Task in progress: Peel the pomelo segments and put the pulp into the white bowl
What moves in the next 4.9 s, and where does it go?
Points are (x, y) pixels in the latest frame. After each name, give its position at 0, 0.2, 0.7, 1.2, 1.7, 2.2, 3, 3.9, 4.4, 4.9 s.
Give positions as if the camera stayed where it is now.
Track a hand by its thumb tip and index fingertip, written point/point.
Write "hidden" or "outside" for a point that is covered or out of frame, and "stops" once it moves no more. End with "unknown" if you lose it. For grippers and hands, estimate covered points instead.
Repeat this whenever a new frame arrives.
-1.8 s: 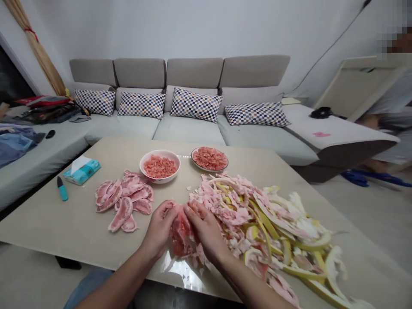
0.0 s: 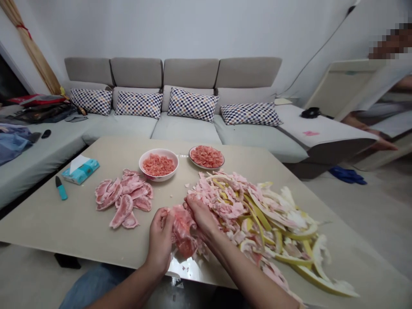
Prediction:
large pink pomelo chunk: (183, 232) (182, 232) (180, 230) (145, 209) (129, 200) (126, 206) stops
single pink pomelo segment: hidden hidden (198, 206) (203, 202) (198, 206) (196, 208) (182, 208) (177, 202) (173, 199) (156, 183)
left hand: (175, 212)/(175, 215) (175, 215)/(175, 217) (173, 212)/(173, 214) (145, 191)/(143, 191) (125, 186)/(120, 192) (124, 183)/(128, 176) (181, 205)/(182, 199) (175, 203)/(176, 198) (175, 201)/(176, 193) (155, 180)/(153, 177)

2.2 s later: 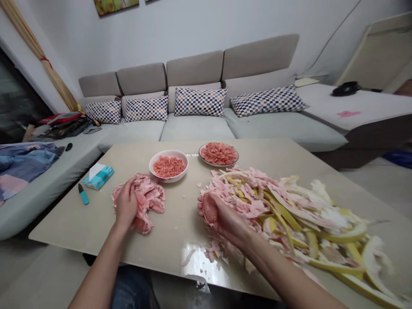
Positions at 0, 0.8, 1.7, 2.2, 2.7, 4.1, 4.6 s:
single pink pomelo segment: (208, 209) (193, 209) (187, 203) (183, 200) (165, 184) (159, 165) (155, 163)
left hand: (135, 186)/(138, 180) (191, 206)/(193, 200) (185, 204)/(186, 199) (185, 202)/(185, 194) (163, 182)/(162, 179) (156, 160)/(154, 158) (154, 160)/(152, 161)
right hand: (207, 194)/(201, 199) (206, 194)/(192, 199) (193, 215)/(188, 204) (193, 209)/(187, 208) (174, 186)/(175, 187) (171, 161)/(167, 162) (170, 163)/(169, 164)

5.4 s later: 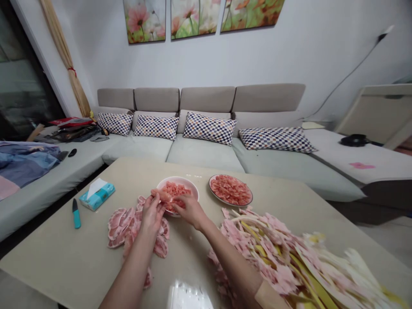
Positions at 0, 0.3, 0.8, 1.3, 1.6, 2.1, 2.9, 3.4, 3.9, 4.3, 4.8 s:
white bowl of pomelo pulp: (177, 195) (178, 198) (200, 230) (202, 227) stops
single pink pomelo segment: (162, 196) (162, 198) (182, 218) (188, 230) (189, 232) (189, 232) (191, 235) (192, 236) (193, 237) (186, 238) (190, 234)
left hand: (160, 193)/(158, 194) (161, 195)/(159, 197) (182, 215)/(178, 214) (197, 235)/(189, 225) (197, 238)/(188, 229) (196, 237)/(187, 224) (196, 240)/(188, 225) (195, 240)/(186, 217) (195, 239)/(189, 220) (193, 234)/(187, 220) (203, 237)/(201, 234)
right hand: (174, 204)/(174, 201) (183, 217)/(184, 221) (206, 248)/(202, 242) (200, 236)/(198, 233) (203, 237)/(198, 236) (200, 242)/(199, 236) (210, 237)/(202, 238) (212, 236)/(205, 242) (214, 242)/(206, 247) (213, 236)/(204, 229) (209, 228)/(203, 221)

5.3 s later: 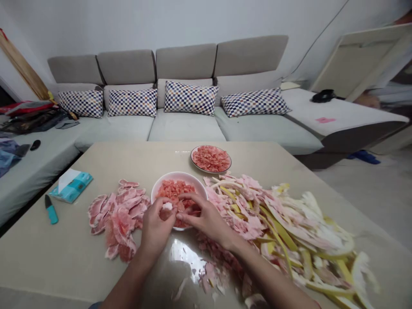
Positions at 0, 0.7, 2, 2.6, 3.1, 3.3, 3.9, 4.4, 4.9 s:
left hand: (173, 211)/(172, 205) (173, 209)/(165, 206) (176, 207)/(168, 207) (168, 199)/(167, 200) (165, 197)/(168, 198) (167, 198)/(170, 198) (162, 198)/(168, 194) (163, 199)/(168, 192) (164, 200)/(169, 188)
right hand: (178, 213)/(178, 199) (188, 200)/(181, 201) (184, 208)/(180, 204) (218, 199)/(209, 197) (212, 200)/(207, 200) (175, 217)/(169, 215) (186, 205)/(180, 206) (183, 204)/(178, 203) (175, 211)/(170, 214)

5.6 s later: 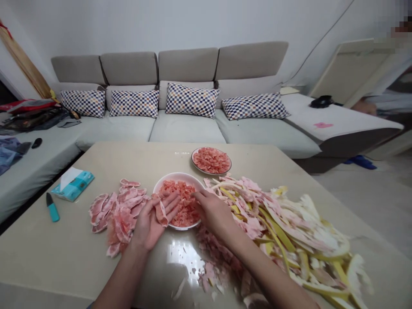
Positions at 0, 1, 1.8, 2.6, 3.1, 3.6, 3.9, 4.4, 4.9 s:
single pink pomelo segment: (161, 213) (175, 239) (180, 222) (185, 225) (182, 222) (184, 223) (188, 228) (192, 236) (190, 233)
left hand: (161, 199)/(167, 190) (177, 222)/(186, 216) (181, 227)/(180, 215) (189, 230)/(187, 219) (186, 225)/(186, 217) (190, 230)/(186, 216) (194, 236)/(191, 223) (194, 235)/(197, 231) (192, 231)/(193, 226)
right hand: (197, 201)/(192, 201) (251, 260)/(245, 238) (195, 229)/(193, 232) (198, 225)/(195, 228) (197, 220)/(198, 228) (194, 227)/(189, 227) (199, 231)/(197, 236) (205, 239)/(204, 238) (200, 229)/(198, 225)

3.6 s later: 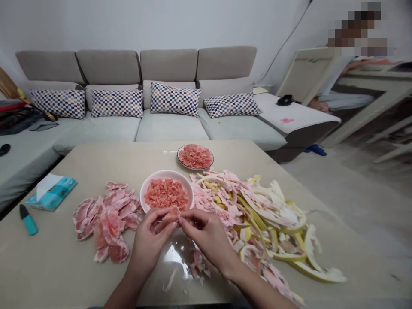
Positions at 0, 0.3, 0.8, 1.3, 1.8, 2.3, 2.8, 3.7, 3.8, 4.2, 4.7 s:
single pink pomelo segment: (170, 216) (173, 221) (177, 227) (175, 225) (175, 227) (169, 227) (176, 233) (175, 221) (174, 224) (167, 220) (147, 220)
left hand: (176, 223)/(172, 210) (179, 227)/(176, 216) (179, 226)/(182, 223) (176, 223)/(178, 218) (180, 227)/(178, 226) (171, 222)/(174, 221) (180, 228)/(180, 230) (179, 226)/(174, 216) (180, 225)/(173, 217) (174, 221)/(171, 211) (153, 207)/(156, 207)
right hand: (179, 219)/(174, 220) (183, 223)/(182, 227) (189, 228)/(188, 228) (184, 220)/(182, 216) (187, 218)/(186, 227) (197, 211)/(196, 217) (194, 214)/(191, 217) (187, 226)/(187, 227) (182, 233)/(183, 235) (180, 234)/(177, 233) (188, 204)/(183, 199)

